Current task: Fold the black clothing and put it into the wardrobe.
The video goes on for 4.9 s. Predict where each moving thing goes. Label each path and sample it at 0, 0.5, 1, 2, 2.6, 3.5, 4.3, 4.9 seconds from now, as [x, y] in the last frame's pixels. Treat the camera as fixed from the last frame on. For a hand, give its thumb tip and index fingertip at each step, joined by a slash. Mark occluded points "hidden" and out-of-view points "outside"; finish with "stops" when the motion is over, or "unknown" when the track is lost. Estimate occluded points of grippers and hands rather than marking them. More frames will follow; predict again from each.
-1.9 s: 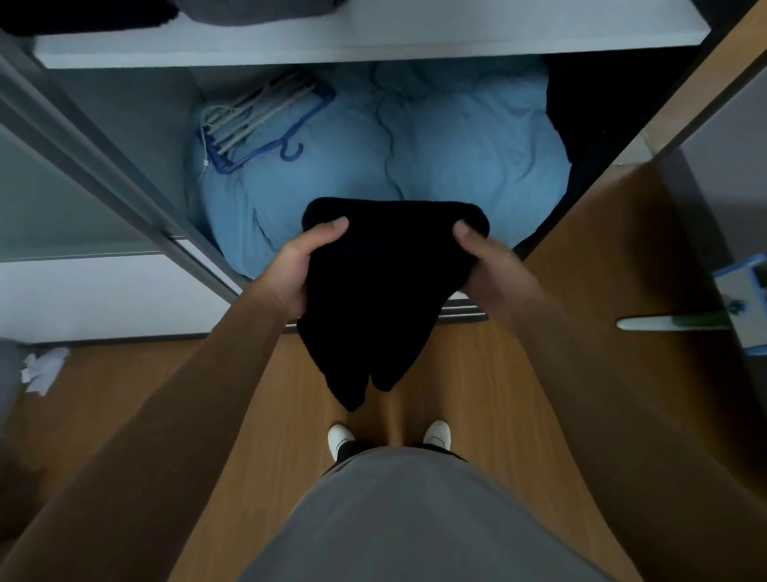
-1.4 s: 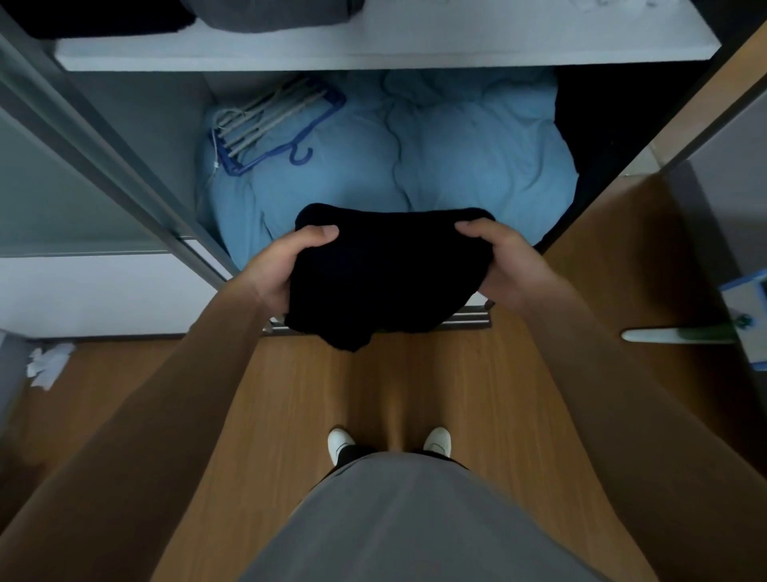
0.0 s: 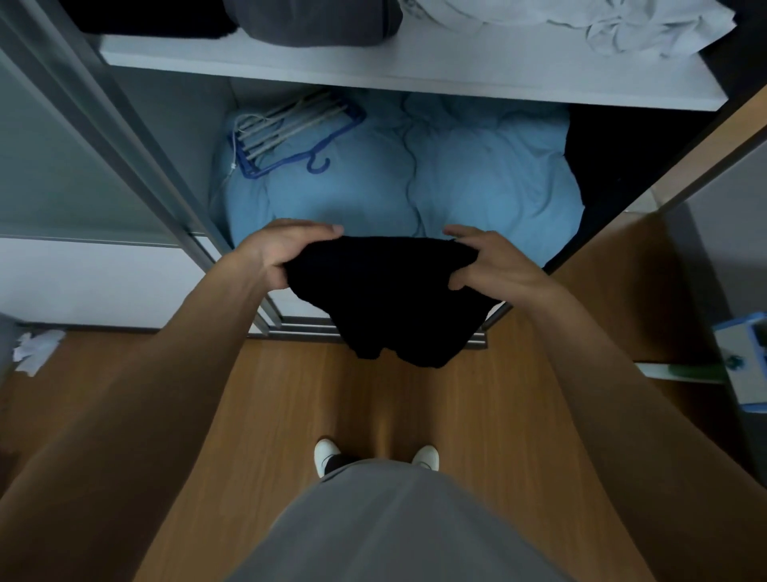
black garment: [389, 292] [422, 240] [410, 248] [311, 236] [292, 163] outside outside outside
left hand: [344, 234]/[343, 237] [382, 268]/[378, 216] [370, 227]/[381, 211] [252, 200]/[273, 199] [220, 174]/[264, 168] outside outside outside
right hand: [448, 285]/[436, 252] [444, 238]/[436, 194] [473, 208]/[466, 177] [361, 255]/[351, 240] [346, 95]/[336, 110] outside outside [478, 19]/[507, 13]

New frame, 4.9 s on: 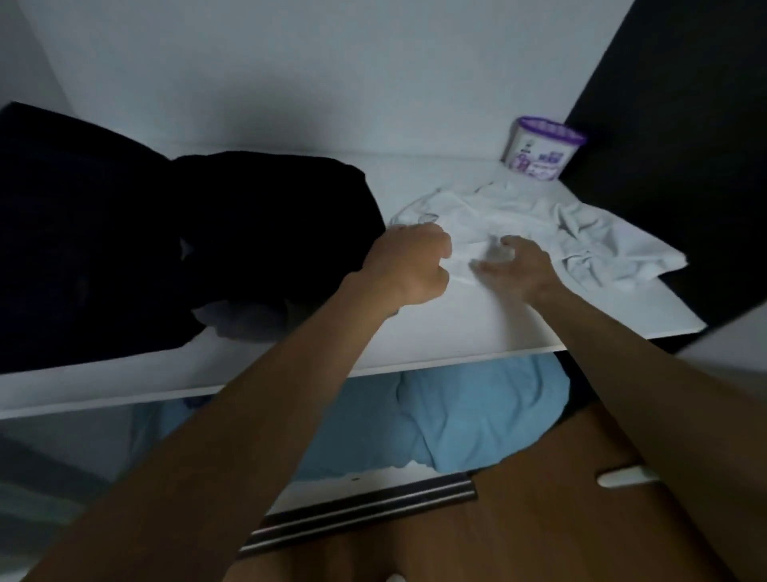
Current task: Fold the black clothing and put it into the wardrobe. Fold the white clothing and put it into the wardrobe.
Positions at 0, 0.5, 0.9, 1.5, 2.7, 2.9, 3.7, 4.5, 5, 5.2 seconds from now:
white printed T-shirt: [539, 234] [594, 261] outside outside hidden hidden hidden outside outside outside
left hand: [436, 264]/[447, 249] [486, 270]/[466, 285] [564, 395]/[565, 402] outside outside outside outside outside outside outside
right hand: [473, 266]/[494, 254] [503, 270]/[509, 276] [621, 460]/[620, 468] outside outside outside outside outside outside outside

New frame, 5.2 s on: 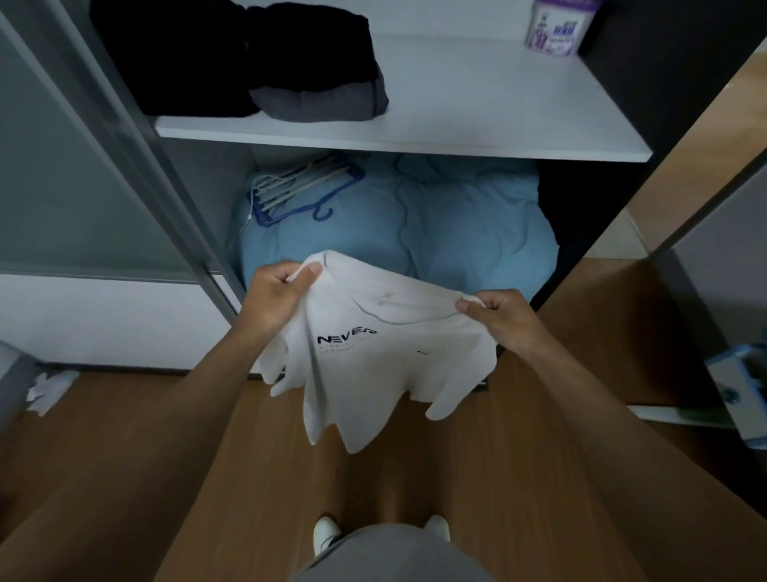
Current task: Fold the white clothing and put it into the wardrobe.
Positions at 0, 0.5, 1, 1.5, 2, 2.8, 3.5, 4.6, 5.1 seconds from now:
white printed T-shirt: [372, 348] [414, 362] [402, 364] [377, 375] [387, 371] [390, 381] [387, 377] [380, 378] [406, 358]
left hand: [318, 265]/[315, 288] [404, 288]/[385, 313] [402, 317]/[405, 309] [390, 303]/[390, 293] [352, 328]/[364, 318] [365, 351]/[363, 347] [315, 329]/[321, 322] [312, 286]/[326, 282] [362, 299]/[390, 297]
right hand: [458, 303]/[467, 322] [416, 293]/[418, 309] [425, 305]/[414, 303] [393, 292]/[411, 301] [388, 290]/[404, 301] [390, 292]/[382, 294] [421, 335]/[419, 321] [384, 335]/[409, 340] [396, 300]/[400, 309]

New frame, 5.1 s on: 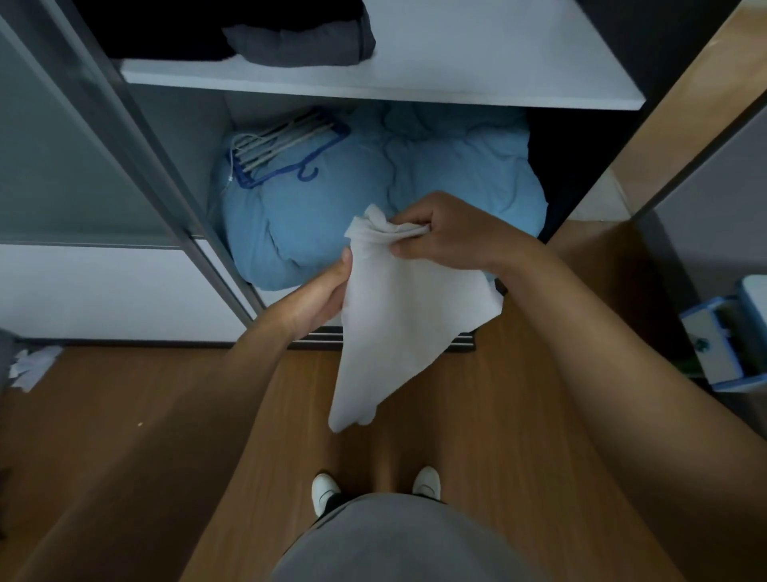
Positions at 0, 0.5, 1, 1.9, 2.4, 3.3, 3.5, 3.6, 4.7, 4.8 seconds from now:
white printed T-shirt: [401, 306] [425, 319] [397, 321] [391, 293] [399, 352] [366, 340] [372, 340] [382, 327] [386, 309] [376, 306]
left hand: [357, 247]/[383, 248] [405, 297]/[415, 294] [370, 252]/[386, 258] [351, 233]/[376, 251] [374, 311]/[382, 324] [361, 279]/[370, 285] [350, 270]/[359, 283] [352, 264]/[342, 255] [335, 253]/[335, 263] [330, 249]/[323, 257]
right hand: [391, 247]/[395, 257] [385, 248]/[396, 246] [460, 249]/[425, 270] [434, 269]/[420, 280] [424, 286]/[415, 287] [395, 335]/[397, 279] [405, 303]/[437, 322] [410, 299]/[440, 318] [395, 274]/[422, 287] [398, 286]/[416, 287]

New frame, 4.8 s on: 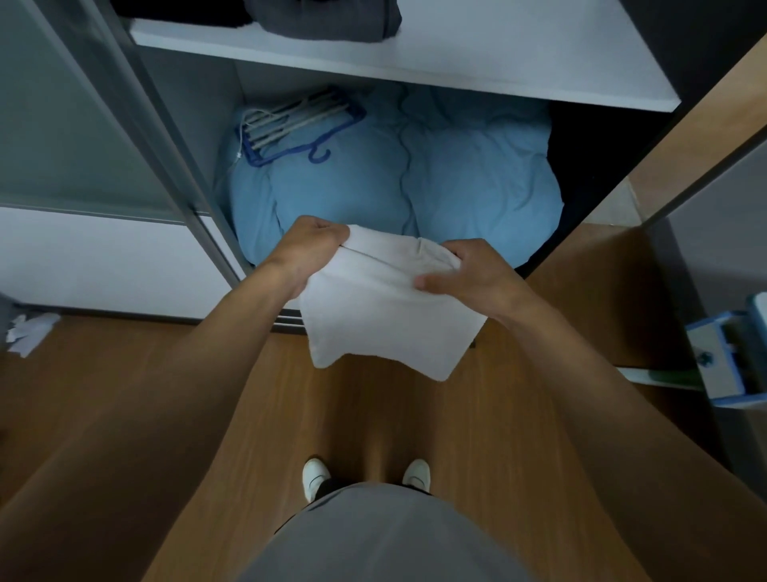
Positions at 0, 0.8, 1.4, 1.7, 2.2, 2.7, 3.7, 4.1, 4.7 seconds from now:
white printed T-shirt: [386, 300] [404, 292] [397, 310] [391, 313] [346, 316] [312, 298] outside outside outside
folded gray garment: [324, 19] [324, 19] [324, 19] [324, 19] [324, 19] [324, 19] [324, 19] [324, 19] outside
pile of dark navy clothes: [182, 12] [182, 12] [182, 12] [182, 12] [182, 12] [182, 12] [182, 12] [182, 12] outside
left hand: [342, 237]/[334, 245] [378, 241]/[383, 231] [311, 256]/[351, 274] [353, 259]/[357, 260] [282, 257]/[282, 257] [272, 282]/[284, 231] outside outside outside
right hand: [410, 280]/[429, 283] [461, 248]/[457, 236] [450, 253]/[426, 266] [476, 243]/[441, 255] [428, 280]/[410, 265] [388, 280]/[391, 271] outside outside outside

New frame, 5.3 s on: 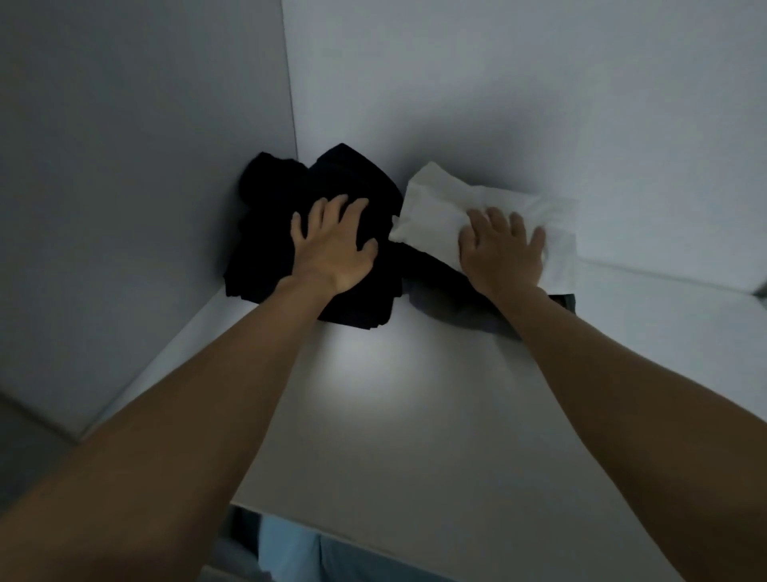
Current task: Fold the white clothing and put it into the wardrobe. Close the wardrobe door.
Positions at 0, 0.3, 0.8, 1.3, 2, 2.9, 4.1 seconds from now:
black garment: [441, 274] [485, 287] [485, 287] [485, 287] hidden hidden hidden
folded gray garment: [461, 310] [490, 353] [490, 353] [490, 353] hidden hidden hidden
left hand: [372, 241]/[362, 198] [349, 331]/[339, 275] outside [25, 570]/[15, 501] outside outside outside
right hand: [467, 229]/[472, 214] [480, 269]/[478, 248] [126, 414]/[127, 360] outside outside outside outside

